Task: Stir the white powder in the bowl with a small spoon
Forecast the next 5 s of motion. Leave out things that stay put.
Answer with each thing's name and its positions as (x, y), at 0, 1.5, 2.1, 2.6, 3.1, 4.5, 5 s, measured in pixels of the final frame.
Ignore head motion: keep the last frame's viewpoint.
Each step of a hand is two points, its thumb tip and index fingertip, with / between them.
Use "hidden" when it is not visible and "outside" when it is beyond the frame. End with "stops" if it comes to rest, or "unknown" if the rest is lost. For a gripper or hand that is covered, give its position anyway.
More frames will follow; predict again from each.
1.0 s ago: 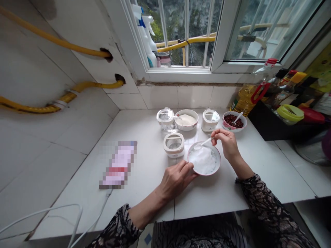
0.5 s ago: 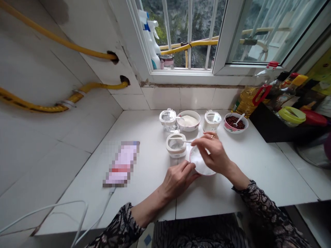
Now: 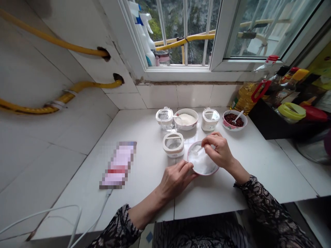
small white plastic spoon: (200, 149) (199, 151) (204, 148) (204, 148) (202, 150) (203, 154) (199, 141)
right hand: (206, 145)/(203, 150) (206, 145)/(203, 150) (212, 141)/(209, 145) (212, 141)/(208, 145) (211, 141)/(208, 144) (210, 144)/(207, 150) (211, 136)/(207, 136)

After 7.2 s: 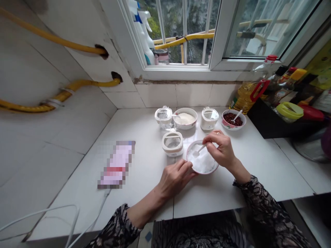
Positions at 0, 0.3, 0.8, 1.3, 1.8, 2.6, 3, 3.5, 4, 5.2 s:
small white plastic spoon: (200, 149) (199, 151) (199, 141) (187, 136) (198, 155) (182, 136) (201, 145) (200, 151) (192, 135) (201, 150)
right hand: (208, 142)/(203, 147) (206, 143)/(201, 148) (208, 134)/(204, 136) (201, 139)/(193, 140) (204, 146)/(200, 152) (194, 140)/(188, 139) (208, 140)/(202, 144) (206, 143)/(202, 148) (202, 135)/(198, 135) (207, 142)/(203, 146)

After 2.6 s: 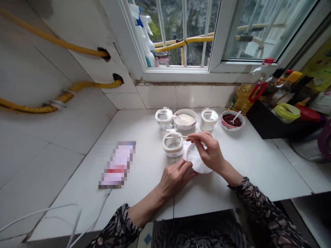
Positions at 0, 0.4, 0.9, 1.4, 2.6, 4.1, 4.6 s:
small white plastic spoon: (182, 136) (201, 145) (200, 152) (192, 136) (200, 150) (198, 148) (195, 140)
right hand: (194, 140)/(188, 139) (207, 140)/(202, 144) (206, 143)/(202, 148) (202, 135)/(198, 135) (207, 142)/(203, 146) (205, 142)/(201, 147) (205, 135)/(202, 136)

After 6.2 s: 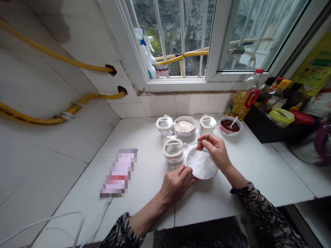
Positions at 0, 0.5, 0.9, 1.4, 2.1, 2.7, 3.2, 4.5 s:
small white plastic spoon: (192, 144) (199, 146) (196, 157) (200, 154) (188, 141) (200, 158) (201, 158) (206, 150)
right hand: (201, 141)/(197, 142) (207, 143)/(201, 146) (201, 150)/(198, 155) (207, 147)/(203, 150) (198, 142)/(194, 142) (206, 151)/(202, 156) (207, 148)/(204, 151) (213, 144)/(210, 148)

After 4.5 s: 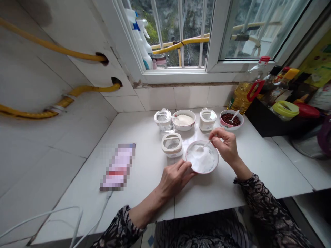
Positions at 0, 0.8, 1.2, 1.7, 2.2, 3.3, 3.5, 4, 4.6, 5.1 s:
small white plastic spoon: (205, 145) (201, 153) (192, 137) (191, 136) (191, 140) (203, 147) (203, 146) (200, 150) (187, 134) (198, 146)
right hand: (213, 138)/(210, 142) (206, 143)/(203, 147) (201, 135)/(199, 135) (200, 136)/(196, 135) (201, 138)/(198, 137) (208, 140)/(206, 142) (209, 139)/(206, 141) (207, 143)/(203, 147) (197, 135)/(194, 134) (206, 140)/(202, 144)

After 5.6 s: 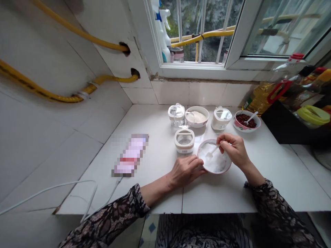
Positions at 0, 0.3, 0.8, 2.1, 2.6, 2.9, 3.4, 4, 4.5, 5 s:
small white plastic spoon: (214, 151) (218, 146) (207, 136) (216, 144) (191, 142) (214, 148) (208, 153) (215, 147) (215, 146) (198, 134)
right hand: (221, 142)/(217, 146) (225, 138)/(222, 141) (218, 133)/(215, 133) (223, 137)/(219, 139) (204, 145)/(195, 146) (221, 142)/(216, 146) (214, 146)/(211, 152) (222, 140)/(219, 142) (222, 139)/(218, 142) (209, 138)/(204, 136)

